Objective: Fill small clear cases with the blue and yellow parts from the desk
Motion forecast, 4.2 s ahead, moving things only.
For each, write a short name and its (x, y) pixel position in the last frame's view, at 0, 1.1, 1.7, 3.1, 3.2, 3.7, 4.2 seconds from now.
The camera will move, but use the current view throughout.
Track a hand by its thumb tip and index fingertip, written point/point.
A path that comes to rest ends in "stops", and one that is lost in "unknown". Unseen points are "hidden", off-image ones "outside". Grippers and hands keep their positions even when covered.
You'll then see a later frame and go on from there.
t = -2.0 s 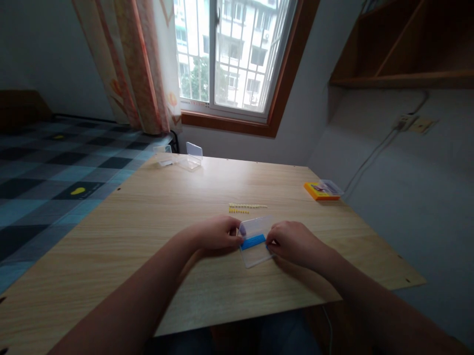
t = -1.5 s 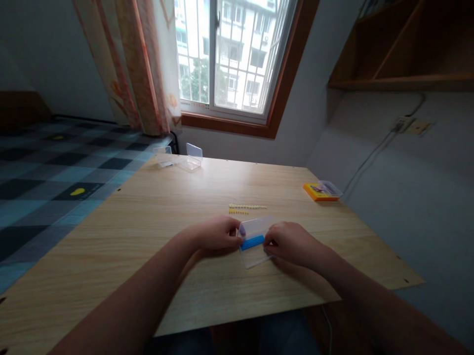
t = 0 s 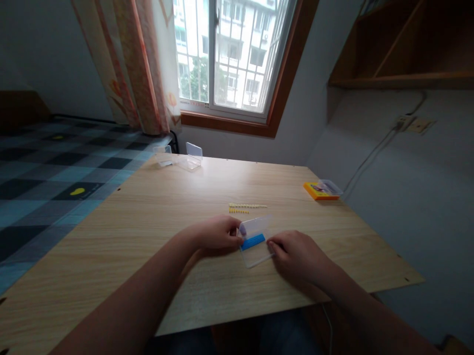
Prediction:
right hand: (271, 244)/(273, 257) (264, 233)/(262, 239) (265, 236)/(267, 243) (273, 245)/(281, 258) (271, 245)/(280, 258) (271, 246)/(282, 260) (268, 244)/(275, 259)

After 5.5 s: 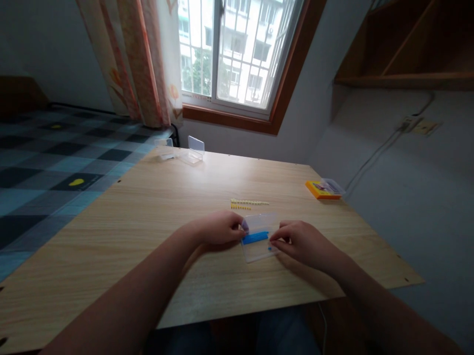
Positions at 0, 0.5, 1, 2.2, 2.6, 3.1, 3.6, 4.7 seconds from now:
left hand: (245, 235)/(241, 238) (245, 234)/(242, 238) (245, 234)/(241, 238) (245, 234)/(239, 239) (245, 235)/(239, 239) (245, 235)/(240, 239) (245, 234)/(241, 239) (241, 223)/(246, 223)
right hand: (274, 243)/(271, 248) (276, 246)/(271, 252) (278, 241)/(277, 250) (272, 235)/(277, 242) (273, 234)/(275, 240) (273, 234)/(276, 240) (273, 236)/(276, 242) (285, 215)/(273, 207)

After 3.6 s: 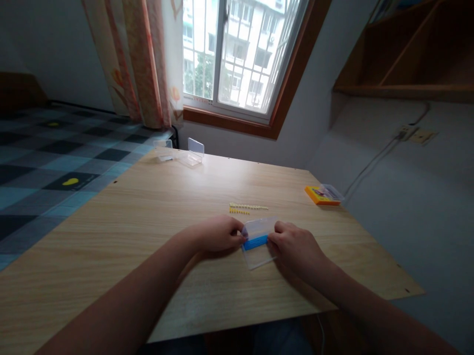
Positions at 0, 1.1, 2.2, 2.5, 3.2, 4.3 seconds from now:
left hand: (244, 240)/(240, 245) (240, 229)/(244, 229) (251, 240)/(254, 231) (243, 258)/(255, 236) (242, 261)/(255, 235) (229, 186)/(231, 190)
right hand: (272, 242)/(276, 249) (285, 221)/(273, 213) (275, 252)/(265, 241) (272, 269)/(263, 254) (269, 272)/(261, 257) (273, 258)/(272, 244)

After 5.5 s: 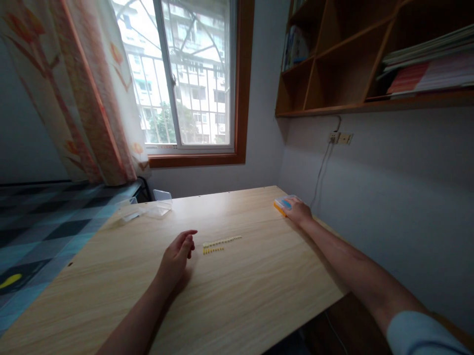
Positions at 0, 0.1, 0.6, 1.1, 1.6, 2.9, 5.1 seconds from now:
left hand: (192, 236)/(197, 235) (191, 235)/(196, 233) (191, 235)/(195, 233) (189, 234)/(194, 233) (182, 233)/(187, 230) (183, 230)/(185, 227) (176, 236)/(182, 234)
right hand: (283, 207)/(283, 201) (283, 207)/(283, 201) (282, 207)/(283, 204) (286, 211)/(286, 202) (313, 253)/(311, 234) (310, 248)/(310, 232) (346, 242)/(352, 258)

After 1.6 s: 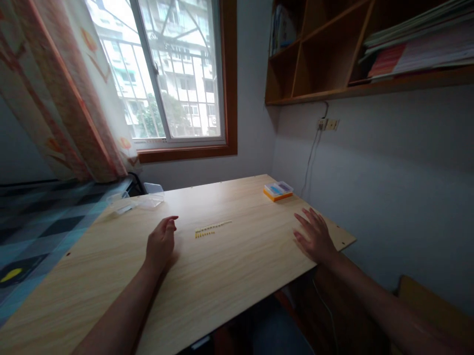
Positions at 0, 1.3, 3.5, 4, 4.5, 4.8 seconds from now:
left hand: (172, 221)/(177, 219) (174, 219)/(176, 217) (167, 225)/(174, 223) (170, 229)/(177, 229) (162, 230)/(162, 226) (153, 223)/(151, 214)
right hand: (296, 232)/(294, 216) (294, 229)/(294, 214) (327, 222)/(332, 235) (329, 223)/(335, 236) unknown

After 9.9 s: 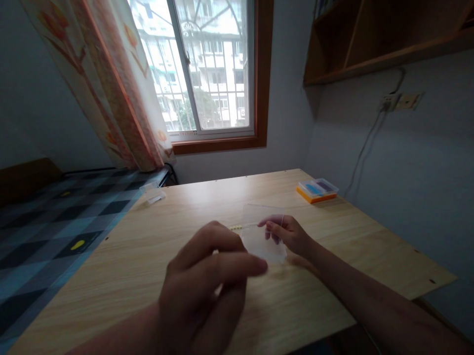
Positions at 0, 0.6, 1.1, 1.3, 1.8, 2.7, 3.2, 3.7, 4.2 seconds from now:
clear hinged plastic case: (264, 236) (255, 282) (255, 270) (255, 268) (256, 268) (255, 267) (256, 268) (256, 274) (257, 275)
small pale yellow part: hidden hidden hidden (218, 228) (216, 230) hidden hidden (243, 288) (243, 288)
left hand: (231, 260)/(252, 260) (211, 226)/(215, 226) (219, 226)/(218, 229) (217, 226)/(217, 228) (215, 229)/(214, 229) (241, 278)/(246, 277) (241, 276)/(241, 281) (248, 306)/(254, 266) (247, 300)/(253, 260)
right hand: (265, 224)/(258, 228) (256, 266)/(252, 271) (259, 258)/(262, 264) (260, 256)/(263, 264) (260, 257)/(261, 262) (259, 256)/(257, 261) (260, 257)/(260, 263) (257, 267)/(261, 263) (267, 268)/(288, 261)

